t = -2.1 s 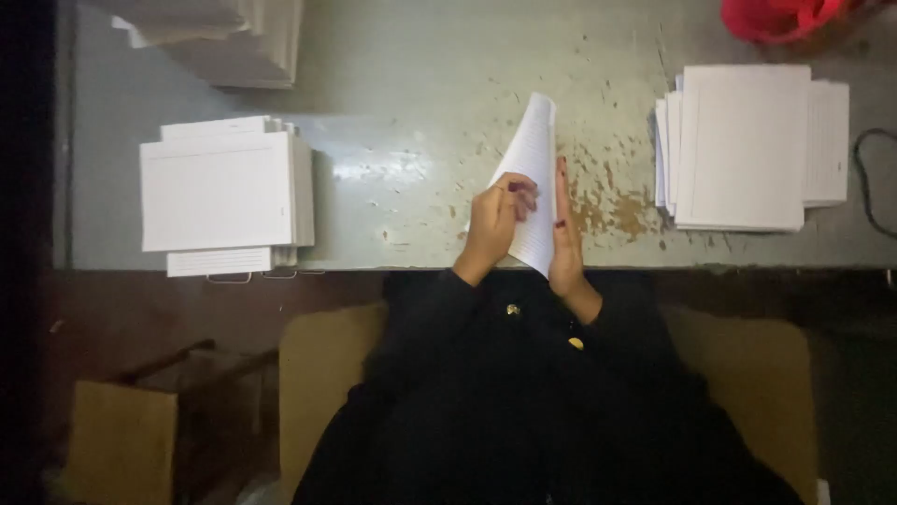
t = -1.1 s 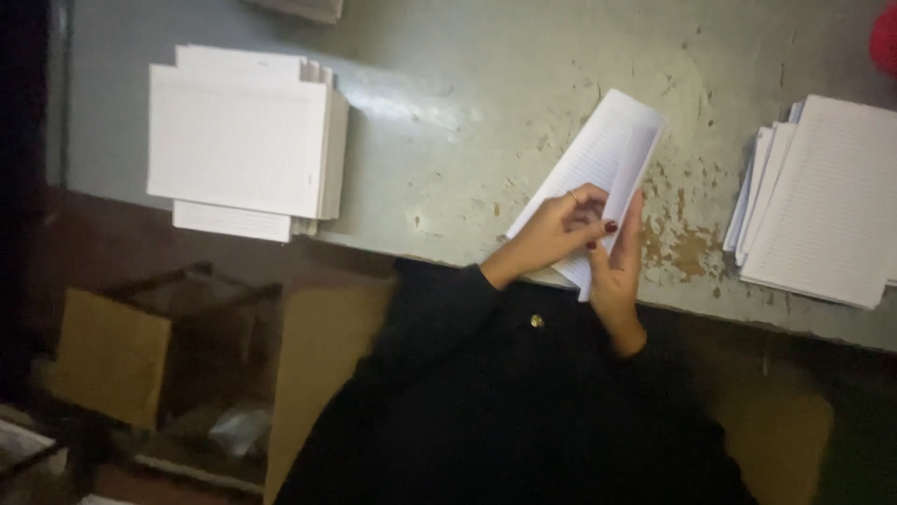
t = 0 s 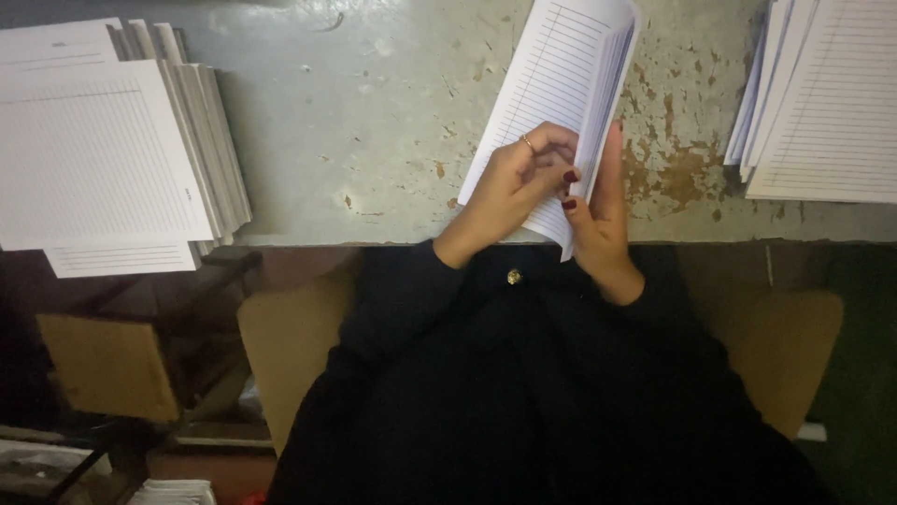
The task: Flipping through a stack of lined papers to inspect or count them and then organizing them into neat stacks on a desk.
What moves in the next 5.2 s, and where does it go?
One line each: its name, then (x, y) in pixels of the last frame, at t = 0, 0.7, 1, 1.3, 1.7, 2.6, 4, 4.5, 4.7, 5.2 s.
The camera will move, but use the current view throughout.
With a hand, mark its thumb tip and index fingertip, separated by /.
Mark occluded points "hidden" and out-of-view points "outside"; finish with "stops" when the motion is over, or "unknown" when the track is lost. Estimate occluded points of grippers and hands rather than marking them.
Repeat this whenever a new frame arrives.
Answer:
left hand: (575, 165)/(582, 146) (578, 167)/(587, 147) (563, 154)/(553, 88) (581, 173)/(589, 130) (582, 172)/(590, 131) (578, 165)/(587, 129) (583, 173)/(592, 121) (581, 172)/(591, 120) (579, 171)/(589, 123) (563, 159)/(550, 87)

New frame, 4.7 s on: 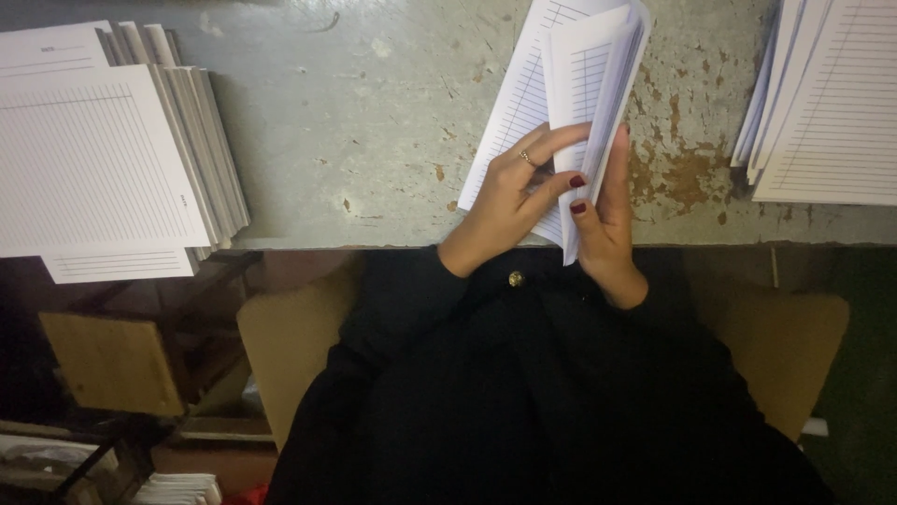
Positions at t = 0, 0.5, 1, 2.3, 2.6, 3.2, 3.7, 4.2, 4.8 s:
left hand: (580, 175)/(590, 125) (563, 162)/(549, 89) (587, 177)/(591, 114) (557, 161)/(542, 84) (582, 178)/(595, 125) stops

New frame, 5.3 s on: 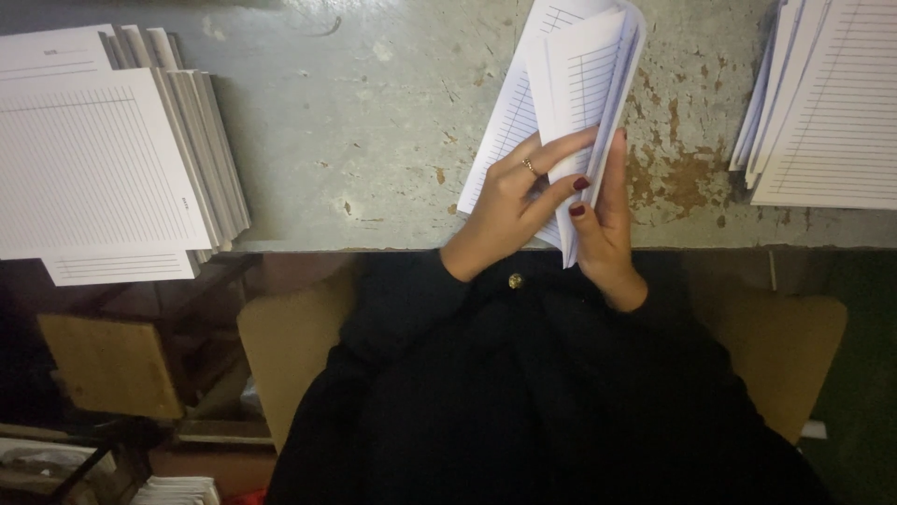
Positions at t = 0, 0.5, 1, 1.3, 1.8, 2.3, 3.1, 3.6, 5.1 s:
left hand: (584, 177)/(596, 128) (572, 173)/(573, 112) (585, 181)/(595, 127) (584, 179)/(597, 130) (581, 180)/(596, 132) (582, 181)/(595, 131) (583, 180)/(595, 128) (571, 178)/(588, 132) (559, 173)/(564, 152)
right hand: (583, 203)/(627, 140) (583, 205)/(628, 141) (580, 204)/(625, 141) (582, 204)/(626, 141) (577, 203)/(621, 140) (581, 204)/(624, 140) (581, 203)/(625, 138) (575, 203)/(619, 140) (597, 195)/(645, 132)

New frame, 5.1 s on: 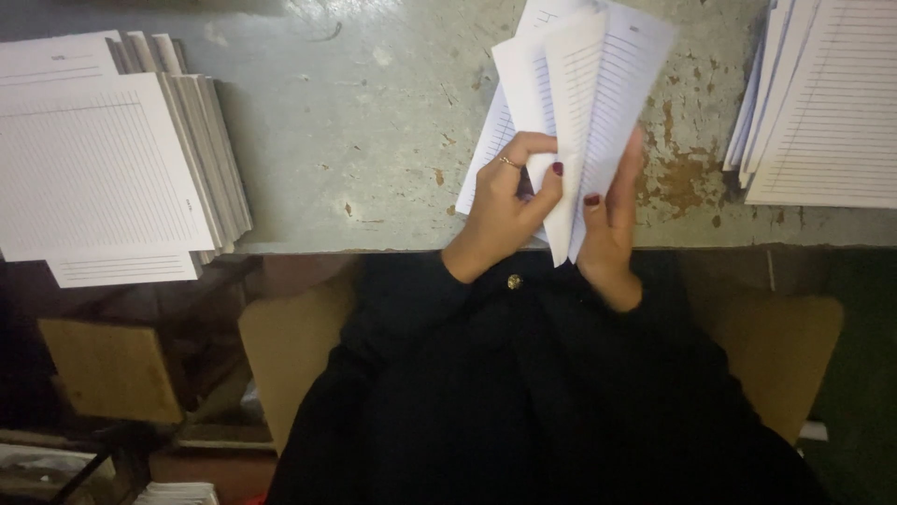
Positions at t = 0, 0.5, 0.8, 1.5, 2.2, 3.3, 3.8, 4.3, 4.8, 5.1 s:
bundle of lined paper: (583, 119) (588, 130) (452, 157) (488, 176) outside outside stops
thin stack of lined paper: (493, 133) (493, 133) (493, 133) (493, 133) (493, 133) (538, 291) (528, 302) (536, 265) (550, 300) (556, 261)
thick bundle of lined paper: hidden hidden hidden outside outside outside hidden hidden (400, 475) (551, 264)
left hand: (556, 172)/(560, 152) (511, 163)/(496, 102) (389, 183)/(364, 146) (438, 238)/(412, 174) (547, 172)/(558, 128) unknown
right hand: (593, 194)/(639, 131) (597, 189)/(616, 143) (538, 206)/(537, 175) (554, 208)/(549, 157) (891, 157)/(861, 136) (573, 223)/(580, 174) (568, 226)/(575, 182) (565, 216)/(571, 166) (567, 229)/(580, 177) (614, 190)/(588, 163)

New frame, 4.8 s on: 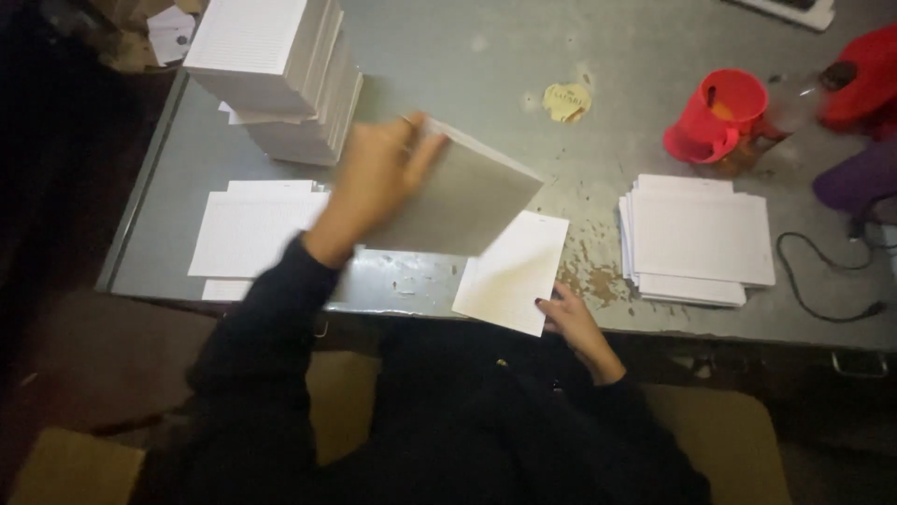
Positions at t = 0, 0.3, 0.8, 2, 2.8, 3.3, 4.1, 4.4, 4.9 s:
thick bundle of lined paper: (448, 194) (514, 263) (521, 287) (540, 264) (541, 258) (534, 258) (539, 257) (542, 262) (542, 245)
left hand: (443, 137)/(426, 134) (521, 310)/(540, 293) (455, 294)/(457, 323) (507, 271)/(494, 238) (502, 266)/(494, 252) (504, 271)/(496, 248) (499, 264)/(491, 244) (497, 259)/(497, 246) (493, 258)/(491, 238)
right hand: (534, 300)/(543, 280) (564, 286)/(550, 284) (544, 304)/(550, 283) (559, 272)/(582, 230) (573, 278)/(603, 231) (580, 279)/(575, 240) (558, 283)/(573, 258) (563, 285)/(569, 265) (556, 275)/(558, 277)

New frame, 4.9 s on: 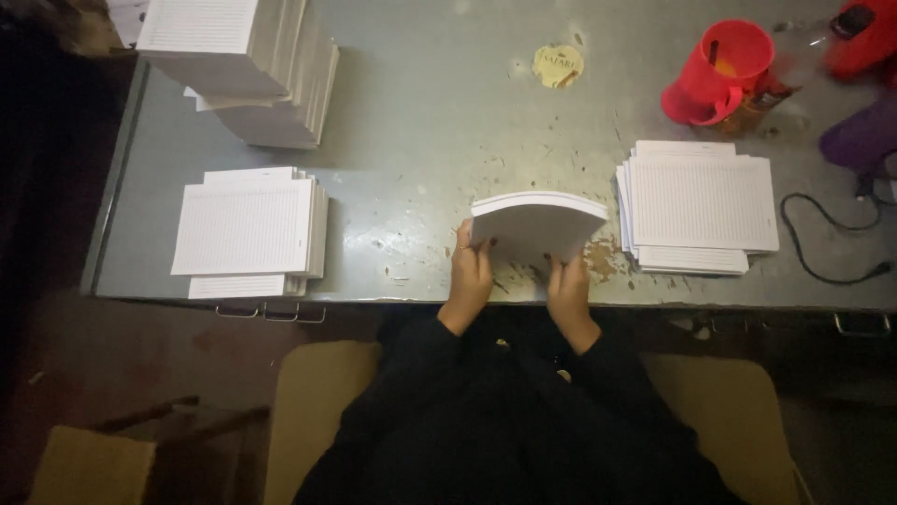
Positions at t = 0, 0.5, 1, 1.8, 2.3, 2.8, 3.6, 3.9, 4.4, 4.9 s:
thick bundle of lined paper: (537, 224) (530, 222) (539, 222) (537, 231) (534, 228) (531, 226) (535, 217) (534, 217) (515, 209) (529, 208)
left hand: (486, 240)/(484, 219) (470, 241)/(485, 222) (478, 245)/(483, 224) (480, 251)/(484, 230) (494, 249)/(498, 233) (491, 250)/(495, 235) (495, 211)/(462, 176) (508, 211)/(516, 203) (500, 203)/(526, 214) (515, 215)/(529, 217)
right hand: (552, 254)/(555, 255) (549, 260)/(556, 241) (559, 254)/(564, 239) (558, 257)/(560, 240) (550, 250)/(556, 238) (546, 250)/(549, 246) (540, 249)/(560, 221) (537, 247)/(566, 216) (516, 260)/(533, 212) (554, 224)/(570, 195)

